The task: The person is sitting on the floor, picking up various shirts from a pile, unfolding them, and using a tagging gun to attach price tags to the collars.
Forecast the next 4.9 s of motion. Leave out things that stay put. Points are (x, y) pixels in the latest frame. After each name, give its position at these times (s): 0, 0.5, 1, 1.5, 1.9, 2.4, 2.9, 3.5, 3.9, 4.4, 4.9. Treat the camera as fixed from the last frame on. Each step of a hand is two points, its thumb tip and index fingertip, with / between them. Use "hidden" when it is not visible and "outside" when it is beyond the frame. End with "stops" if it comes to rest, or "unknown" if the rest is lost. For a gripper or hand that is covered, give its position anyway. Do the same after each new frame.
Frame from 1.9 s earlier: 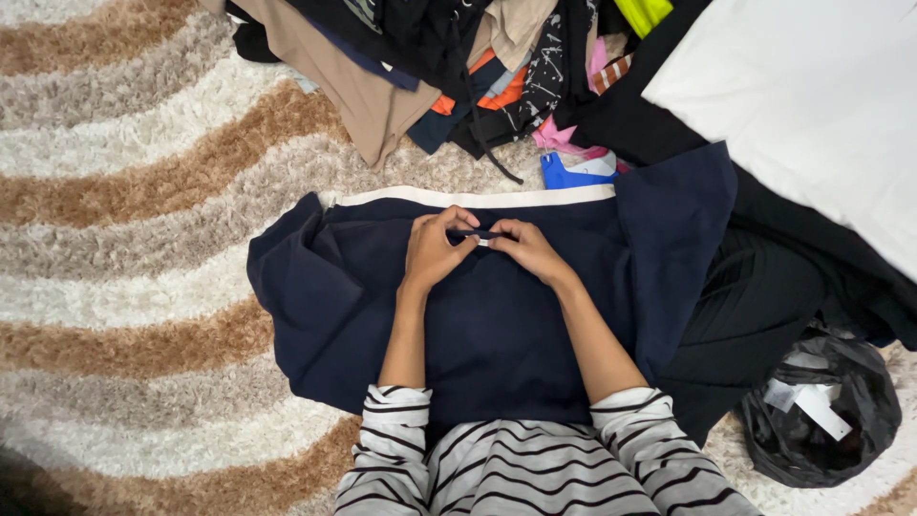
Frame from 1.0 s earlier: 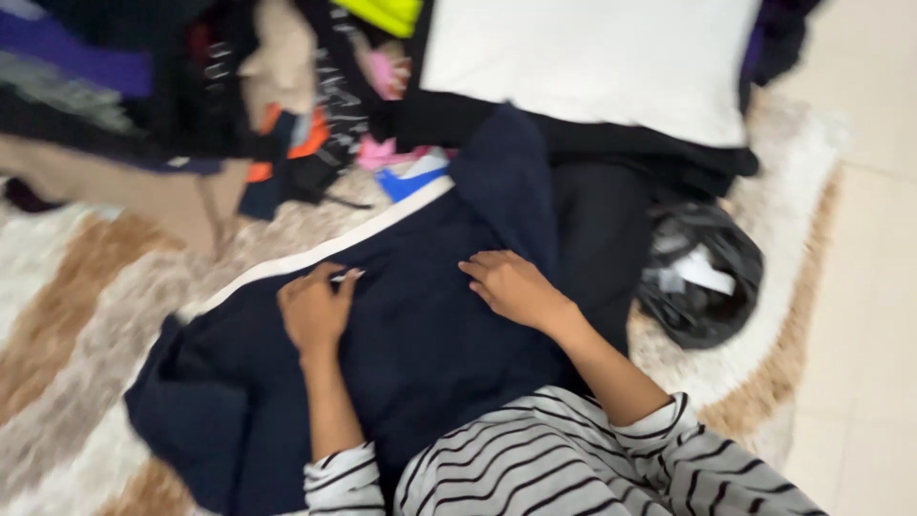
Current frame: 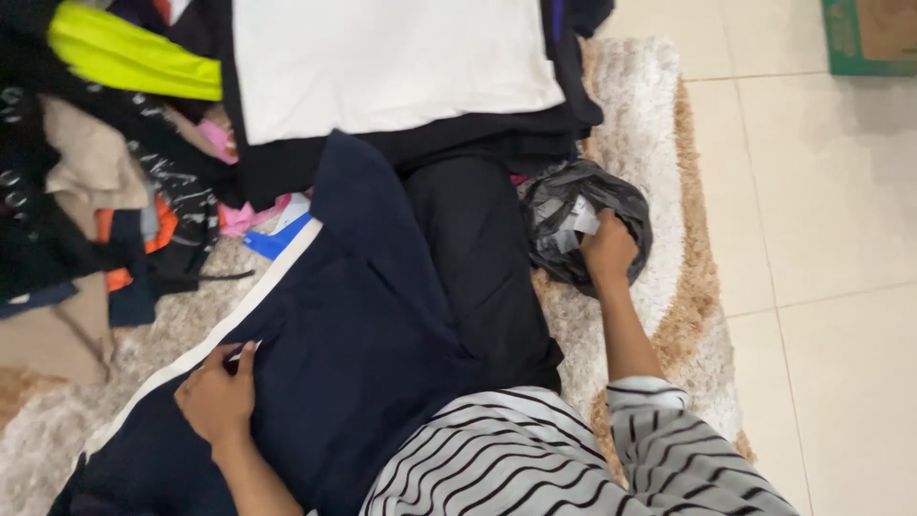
navy blue shirt: (308, 373) (332, 378) (296, 401) (297, 399) (298, 395) (298, 398) stops
black and white striped tag: hidden (400, 232) (267, 334) (280, 336) (271, 346) (259, 362) (258, 370) (257, 373) (255, 370) (262, 366) (264, 369)
left hand: (249, 346)/(238, 351) (244, 362)/(235, 347) (223, 366)/(220, 368) (226, 366)/(223, 358) (222, 355)/(210, 351) (233, 360)/(211, 354) (238, 363)/(222, 357) (250, 361)/(225, 355) (243, 365)/(218, 355) stops
right hand: (596, 236)/(601, 225) (380, 264)/(387, 234) (265, 343)/(254, 320) (272, 329)/(272, 330) (263, 343)/(267, 337) (247, 356)/(245, 354) (244, 363)/(244, 356) (239, 372)/(240, 361) (237, 367)/(239, 361) (251, 358)/(255, 356) (256, 358)/(265, 359)

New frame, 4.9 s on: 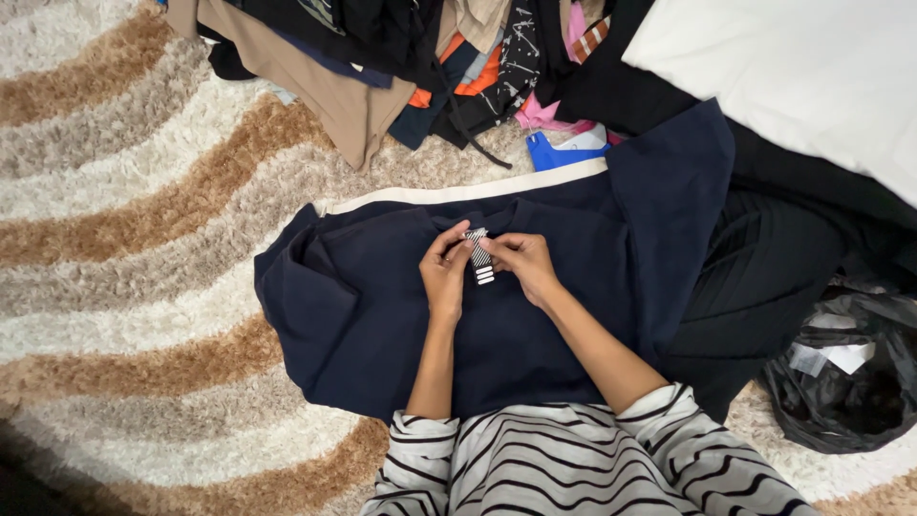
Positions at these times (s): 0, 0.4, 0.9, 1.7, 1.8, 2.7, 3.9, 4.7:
black and white striped tag: (481, 257) (481, 257) (481, 258) (480, 255) (481, 255) (479, 253) (487, 254) (500, 257)
blue tagging gun: (563, 151) (563, 151) (563, 151) (558, 155) (557, 157) (534, 242) (527, 257) (535, 256)
right hand: (482, 243)/(484, 248) (481, 242)/(483, 247) (481, 241)/(483, 246) (586, 178)/(574, 146) (585, 190)/(571, 146) (511, 235)/(512, 245) (502, 240)/(503, 245) (518, 233)/(504, 257)

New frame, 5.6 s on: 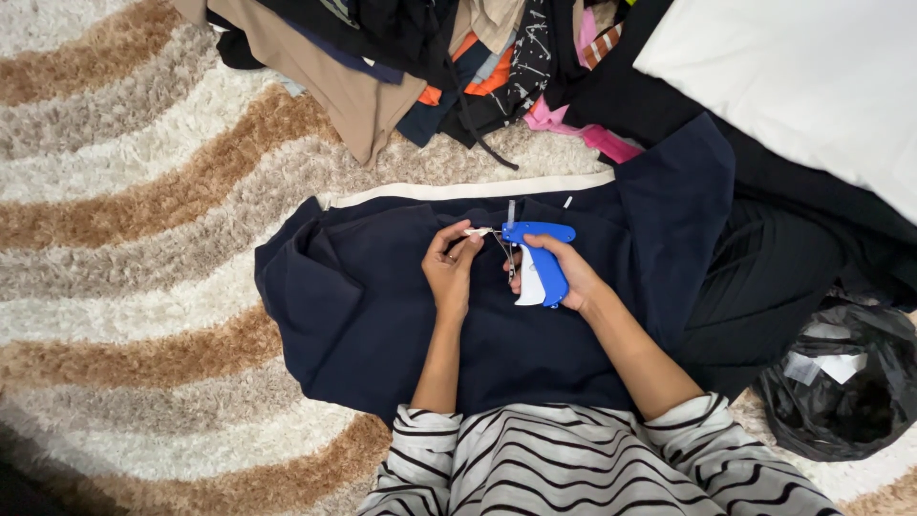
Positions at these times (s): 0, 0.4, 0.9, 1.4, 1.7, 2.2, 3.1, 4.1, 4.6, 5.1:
black and white striped tag: (506, 257) (507, 256) (505, 259) (502, 262) (500, 261) (484, 262) (488, 269) (482, 269) (480, 261) (474, 258)
right hand: (524, 233)/(507, 258) (522, 236)/(506, 262) (519, 233)/(504, 260) (515, 238)/(503, 264) (513, 235)/(499, 261) (516, 239)/(507, 265) (510, 242)/(505, 270) (503, 244)/(507, 274) (502, 243)/(495, 269) (514, 256)/(506, 278)

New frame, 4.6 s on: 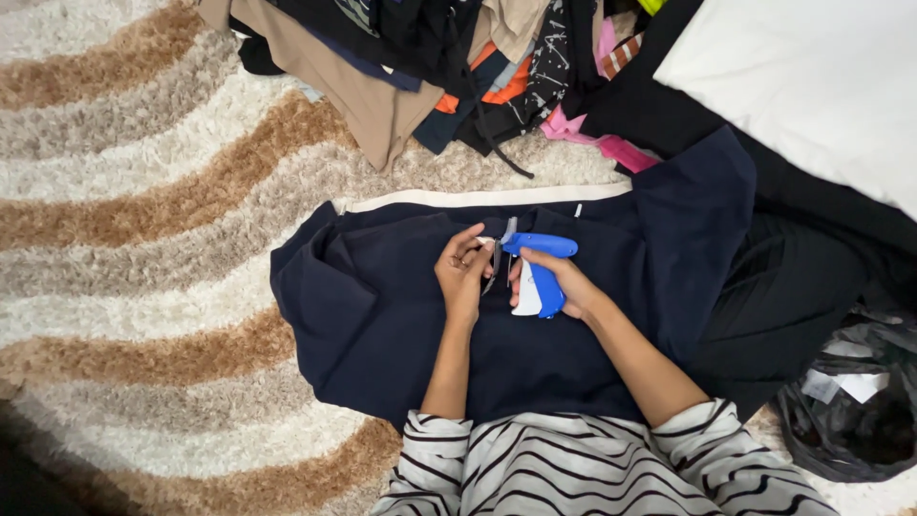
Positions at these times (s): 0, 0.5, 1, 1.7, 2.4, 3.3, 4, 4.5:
black and white striped tag: (494, 268) (488, 264) (489, 262) (492, 260) (492, 264) (489, 271) (496, 270) (502, 251)
blue tagging gun: (539, 268) (545, 275) (564, 243) (571, 134) stops
left hand: (490, 246)/(480, 226) (480, 239)/(475, 228) (478, 241)/(474, 229) (480, 239)/(475, 228) (484, 237)/(476, 236) (480, 242)/(478, 227) (482, 241)/(480, 229) (375, 270)/(365, 254)
right hand: (518, 250)/(510, 277) (529, 264)/(521, 285) (550, 243)/(542, 235) (522, 220)/(522, 219) (502, 255)/(506, 238) (500, 256)/(496, 244) (519, 240)/(524, 205) (597, 255)/(616, 199)

